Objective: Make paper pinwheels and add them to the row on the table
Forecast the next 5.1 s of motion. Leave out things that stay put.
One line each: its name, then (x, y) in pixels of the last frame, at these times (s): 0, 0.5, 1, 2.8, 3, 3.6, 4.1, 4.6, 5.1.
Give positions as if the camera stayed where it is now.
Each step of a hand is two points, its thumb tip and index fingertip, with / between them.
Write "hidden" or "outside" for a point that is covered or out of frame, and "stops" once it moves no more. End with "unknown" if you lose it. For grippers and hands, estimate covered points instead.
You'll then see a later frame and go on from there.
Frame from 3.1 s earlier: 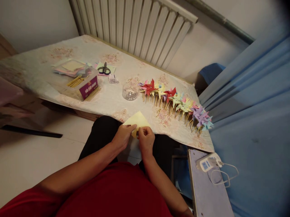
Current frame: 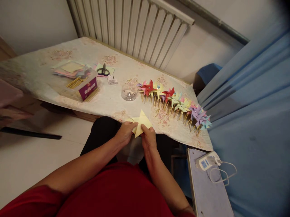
yellow paper pinwheel: (141, 123) (140, 123) (141, 123) (141, 123) (141, 125) (142, 130) (141, 127) (142, 124) (141, 124)
right hand: (142, 124)/(142, 123) (144, 136)/(142, 131) (140, 131)/(139, 132) (148, 129)/(147, 130) (153, 127)/(153, 128) (141, 128)/(141, 128) (143, 126)/(144, 126) (142, 123)/(143, 123) (142, 124)/(143, 123)

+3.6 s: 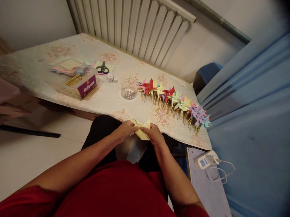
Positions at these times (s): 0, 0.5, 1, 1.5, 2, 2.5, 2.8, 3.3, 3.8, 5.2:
yellow paper pinwheel: (141, 129) (141, 126) (142, 123) (141, 123) (141, 123) (139, 122) (139, 123) (140, 121) (140, 121) (139, 112)
left hand: (141, 129)/(141, 128) (137, 122)/(137, 123) (142, 123)/(143, 125) (142, 123)/(141, 125) (142, 124)/(142, 125) (140, 121)/(140, 121) (140, 121)/(139, 123) (141, 123)/(141, 125) (141, 124)/(139, 126) (139, 114)/(140, 115)
right hand: (140, 127)/(140, 127) (142, 125)/(143, 125) (142, 122)/(143, 122) (142, 123)/(143, 122) (141, 123)/(143, 123) (148, 129)/(149, 127) (144, 134)/(141, 131) (143, 127)/(142, 129) (142, 126)/(142, 129) (140, 115)/(142, 117)

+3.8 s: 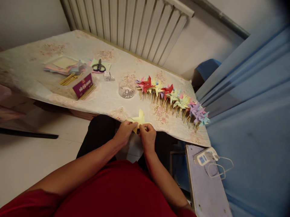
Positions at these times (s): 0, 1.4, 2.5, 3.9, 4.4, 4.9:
yellow paper pinwheel: (139, 121) (137, 111) (109, 88) (112, 87) (128, 94) (136, 97)
small metal pin: hidden hidden hidden (133, 92) (137, 113) (139, 113)
left hand: (139, 123)/(138, 126) (138, 113)/(139, 114) (109, 89)/(110, 89) (112, 88)/(114, 88) (127, 95)/(128, 94) (136, 98)/(137, 98)
right hand: (141, 125)/(141, 129) (138, 114)/(141, 117) (128, 88)/(126, 90) (133, 91)/(132, 93) (139, 112)/(137, 113) (141, 113)/(139, 113)

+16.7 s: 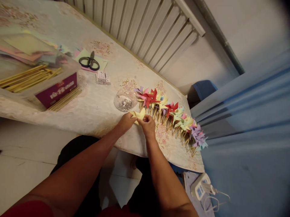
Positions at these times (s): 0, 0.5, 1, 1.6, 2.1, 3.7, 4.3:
yellow paper pinwheel: (139, 116) (140, 117) (141, 119) (141, 120) (141, 120) (116, 135) (107, 129)
left hand: (137, 118)/(139, 118) (137, 119)/(139, 118) (138, 120)/(139, 119) (140, 123)/(140, 121) (141, 121)/(140, 119) (114, 134)/(115, 130) (104, 127)/(107, 126)
right hand: (138, 118)/(142, 117) (138, 119)/(139, 120) (138, 120)/(138, 120) (138, 121)/(138, 119) (147, 122)/(146, 123) unknown

